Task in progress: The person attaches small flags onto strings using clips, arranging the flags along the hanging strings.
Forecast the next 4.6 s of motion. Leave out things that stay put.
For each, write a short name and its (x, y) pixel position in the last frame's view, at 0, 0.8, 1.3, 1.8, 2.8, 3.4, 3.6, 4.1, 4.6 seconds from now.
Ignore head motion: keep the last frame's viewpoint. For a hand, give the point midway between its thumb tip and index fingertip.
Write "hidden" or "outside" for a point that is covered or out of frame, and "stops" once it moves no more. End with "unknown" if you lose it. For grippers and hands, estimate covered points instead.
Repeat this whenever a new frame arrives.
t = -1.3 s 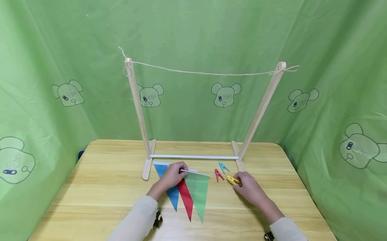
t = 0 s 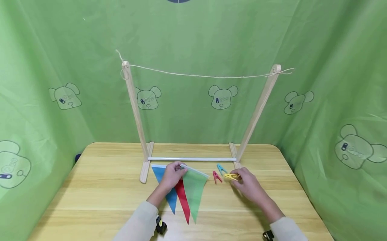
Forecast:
green triangular flag: (195, 188) (197, 180) (194, 169) (195, 162) (201, 148) (207, 139) (209, 138) (216, 131) (222, 126)
yellow clothespin: (230, 177) (233, 169) (232, 163) (236, 156) (241, 136) (243, 123) (243, 118) (247, 109) (252, 100)
left hand: (197, 167) (198, 161) (195, 153) (196, 148) (201, 135) (206, 127) (208, 125) (214, 117) (220, 112)
right hand: (240, 177) (243, 169) (243, 163) (247, 156) (253, 137) (255, 124) (257, 120) (261, 110) (266, 100)

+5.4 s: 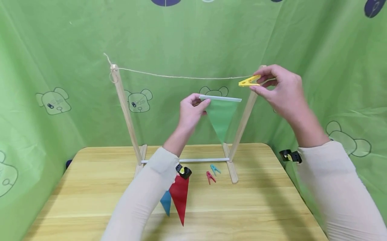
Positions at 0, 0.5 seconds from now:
yellow clothespin: (249, 82) (254, 72)
right hand: (262, 82) (266, 73)

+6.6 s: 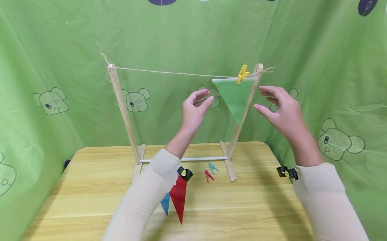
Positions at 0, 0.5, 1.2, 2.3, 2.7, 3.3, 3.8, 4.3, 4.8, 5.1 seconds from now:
left hand: (220, 95) (210, 104) (192, 123) (182, 150) (183, 157) (182, 166) (181, 170) stops
right hand: (265, 98) (260, 115) (255, 134) (236, 153) (232, 159) (224, 169) (220, 175) (220, 178) stops

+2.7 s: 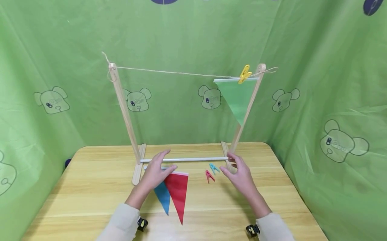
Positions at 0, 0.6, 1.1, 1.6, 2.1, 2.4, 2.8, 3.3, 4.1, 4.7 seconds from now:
left hand: (183, 158) (183, 166) (182, 170) stops
right hand: (233, 159) (225, 169) (221, 175) (221, 178) stops

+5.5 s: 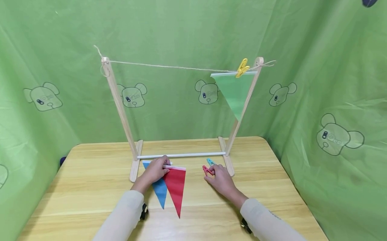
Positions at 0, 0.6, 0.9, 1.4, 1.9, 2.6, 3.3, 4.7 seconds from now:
red triangular flag: (175, 184) (176, 184) (177, 183) (179, 182) (178, 181) (177, 179) (177, 174) (174, 157)
red clothespin: (207, 171) (208, 170) (208, 170) (209, 170) (210, 171) (209, 168) (211, 162) (214, 145)
left hand: (179, 167) (180, 168) (178, 168) (180, 166) (179, 165) (179, 161) (179, 158) (177, 144)
right hand: (216, 174) (216, 174) (217, 173) (218, 172) (220, 172) (219, 169) (221, 163) (225, 144)

